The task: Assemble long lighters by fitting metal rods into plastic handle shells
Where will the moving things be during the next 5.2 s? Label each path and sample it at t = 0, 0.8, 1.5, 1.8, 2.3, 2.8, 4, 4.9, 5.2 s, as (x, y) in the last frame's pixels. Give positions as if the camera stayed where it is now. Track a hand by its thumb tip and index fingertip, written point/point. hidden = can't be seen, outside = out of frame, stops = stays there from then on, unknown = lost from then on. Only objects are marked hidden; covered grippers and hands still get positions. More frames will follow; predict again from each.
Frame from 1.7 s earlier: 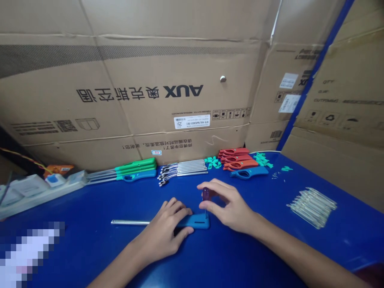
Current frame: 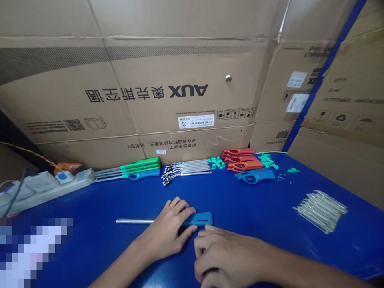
red-handled screwdriver: (220, 207) (231, 209) (231, 209) (231, 209) (231, 209) (225, 206) (198, 202) (208, 270) (210, 258)
metal lighter rod with wires: (135, 221) (133, 221) (132, 222) (132, 222) (131, 222) (131, 219) (129, 218) (127, 219) (134, 205)
green plastic collar: hidden hidden hidden hidden hidden hidden (152, 220) (150, 220) (150, 211)
left hand: (193, 225)/(197, 216) (193, 222)/(196, 212) (193, 223)/(196, 213) (193, 223)/(196, 213) (193, 223)/(196, 214) (191, 226)/(194, 214) (201, 229)/(202, 214) (200, 218)/(205, 214) (199, 234)/(203, 220)
right hand: outside/(202, 284) (255, 189)/(252, 187) (255, 177)/(252, 181) (251, 176)/(249, 179) (251, 177)/(246, 176) (229, 211)/(231, 202) (199, 208)/(196, 202) (221, 261)/(206, 249) (218, 243)/(217, 247)

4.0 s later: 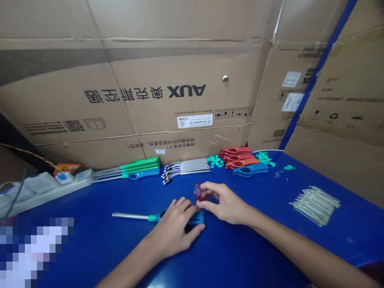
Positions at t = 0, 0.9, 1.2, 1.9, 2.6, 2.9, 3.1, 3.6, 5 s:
red-handled screwdriver: (198, 196) (208, 260) (210, 249) (201, 193) (201, 197) (201, 196) (202, 196) (200, 197) (202, 195)
metal lighter rod with wires: (131, 216) (129, 217) (136, 204) (131, 212) (131, 212) (131, 212) (131, 212) (132, 212) (137, 209)
green plastic collar: (153, 218) (151, 218) (151, 209) (150, 216) (151, 216) (150, 216) (151, 216) (151, 216) (154, 214)
left hand: (202, 226)/(202, 212) (201, 215)/(205, 211) (200, 231)/(203, 218) (208, 235)/(196, 218) (208, 235)/(201, 214) (207, 233)/(199, 215) (207, 233)/(199, 216) (198, 220)/(197, 217) (204, 219)/(200, 220)
right hand: (199, 205)/(196, 199) (221, 256)/(206, 244) (218, 239)/(217, 242) (196, 208)/(200, 209) (195, 210)/(198, 211) (195, 209)/(199, 210) (195, 209)/(199, 210) (198, 209)/(194, 215) (195, 212)/(197, 206)

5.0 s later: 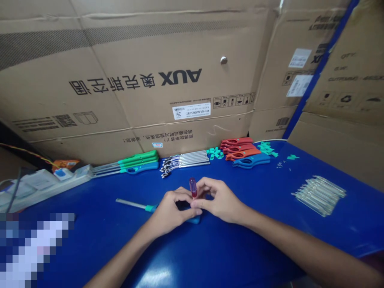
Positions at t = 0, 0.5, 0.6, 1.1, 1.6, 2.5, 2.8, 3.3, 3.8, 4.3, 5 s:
red-handled screwdriver: (194, 190) (190, 193) (193, 189) (190, 193) (192, 189) (193, 191) (193, 195) (192, 186) (198, 177) (208, 179) (206, 206)
blue lighter handle shell: (187, 213) (185, 209) (185, 209) (185, 210) (188, 210) (190, 212) (191, 213) (189, 211) (161, 210) (159, 212) (188, 217)
metal lighter rod with wires: (131, 204) (126, 213) (128, 210) (127, 212) (129, 208) (128, 209) (128, 209) (129, 208) (123, 216) (123, 215) (128, 211)
green plastic collar: (149, 208) (148, 213) (148, 212) (148, 213) (149, 211) (149, 211) (149, 211) (149, 211) (146, 217) (146, 216) (148, 214)
left hand: (201, 212)/(197, 213) (197, 207)/(193, 212) (198, 206)/(195, 212) (196, 206)/(197, 210) (200, 216)/(199, 210) (199, 218)/(199, 206) (198, 218)/(198, 208) (199, 212)/(198, 207) (196, 205)/(195, 207) (199, 199)/(194, 210) (194, 192)/(193, 206)
right hand: (191, 205)/(194, 199) (194, 199)/(190, 206) (193, 203)/(190, 204) (194, 201)/(192, 205) (191, 202)/(192, 198) (192, 203)/(191, 201) (190, 209)/(195, 206) (193, 199)/(192, 199) (198, 191)/(198, 188) (207, 186)/(209, 187) (197, 202)/(194, 201)

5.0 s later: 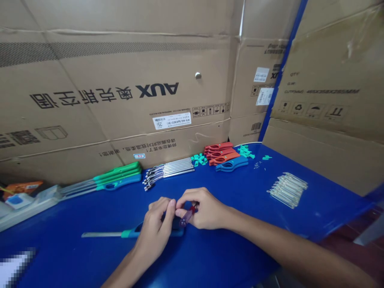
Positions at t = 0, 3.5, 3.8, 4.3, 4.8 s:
red-handled screwdriver: (188, 215) hidden (206, 188) (180, 235) (182, 234)
blue lighter handle shell: (171, 230) hidden (202, 210) (175, 220) (194, 217)
metal lighter rod with wires: (103, 234) hidden (141, 214) (139, 231) (157, 227)
left hand: (176, 203)/(176, 217) (196, 173)/(199, 169) (176, 211)/(181, 201) (167, 225)/(172, 222) (168, 226)/(169, 224)

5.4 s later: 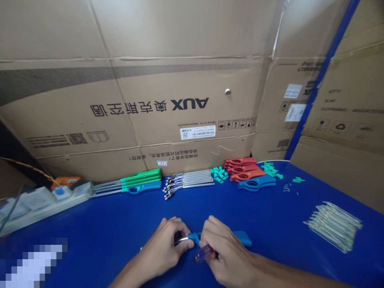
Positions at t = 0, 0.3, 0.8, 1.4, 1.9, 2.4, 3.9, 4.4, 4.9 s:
red-handled screwdriver: (204, 253) (221, 213) (218, 217) (214, 234) (219, 235) (342, 228) (203, 237) (209, 231) (254, 164)
blue lighter handle shell: (219, 239) (214, 243) (212, 247) (205, 248) (207, 247) (215, 243) (198, 249) (197, 240) (212, 239)
blue handle cover half: hidden (208, 204) (239, 211) (236, 214) stops
metal lighter rod with wires: (177, 240) (179, 241) (174, 243) (139, 252) (141, 253) (145, 249) (185, 237) (183, 234) (182, 239)
green plastic trigger: hidden (210, 241) (201, 245) hidden hidden (201, 247) (198, 245) (196, 226) (238, 166)
clear fuel tank: hidden (227, 239) (222, 241) (208, 239) (210, 239) (316, 223) hidden hidden hidden
left hand: (189, 242)/(189, 240) (189, 244)/(188, 243) (180, 245)/(181, 243) (196, 238)/(200, 244) (195, 236)/(199, 240) (199, 240)/(205, 240) (189, 236)/(189, 242) (190, 235)/(195, 227) (187, 238)/(194, 232)
right hand: (212, 253)/(211, 257) (220, 213)/(222, 222) (218, 231)/(226, 225) (215, 242)/(222, 240) (223, 241)/(232, 238) (322, 230)/(348, 246) (205, 249)/(214, 246) (207, 235)/(215, 238) (245, 171)/(252, 177)

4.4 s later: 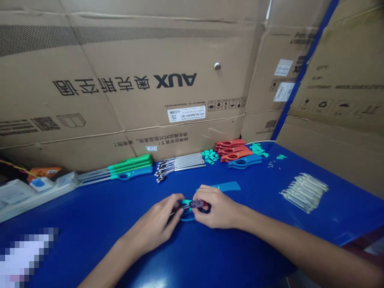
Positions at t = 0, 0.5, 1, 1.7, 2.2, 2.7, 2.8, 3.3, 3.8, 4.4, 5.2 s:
red-handled screwdriver: (199, 205) (241, 142) (261, 132) (193, 199) (199, 193) (207, 183) (205, 182) (197, 187) (195, 167) (193, 164) (208, 174)
blue lighter handle shell: (189, 214) (202, 212) (202, 213) (188, 210) (197, 219) stops
metal lighter rod with wires: (175, 210) (175, 214) (170, 217) (165, 209) (165, 200) (134, 179) (147, 177) (171, 183) (178, 172) stops
green plastic trigger: (187, 202) (226, 145) hidden hidden hidden hidden hidden hidden hidden hidden hidden
left hand: (181, 210)/(186, 203) (179, 213)/(185, 208) (171, 219)/(174, 220) (171, 209)/(173, 210) (170, 201)/(173, 199) (147, 178)/(142, 176) (154, 178)/(148, 176) (170, 185)/(166, 178) (158, 181)/(159, 181) (158, 185)/(162, 185) (161, 191)/(163, 192)
right hand: (197, 209)/(205, 210) (233, 149)/(239, 155) (251, 142)/(262, 141) (198, 215)/(204, 206) (197, 199)/(205, 199) (199, 186)/(202, 187) (199, 186)/(202, 186) (204, 186)/(197, 190) (201, 169)/(200, 173) (198, 167)/(197, 171) (215, 187)/(216, 180)

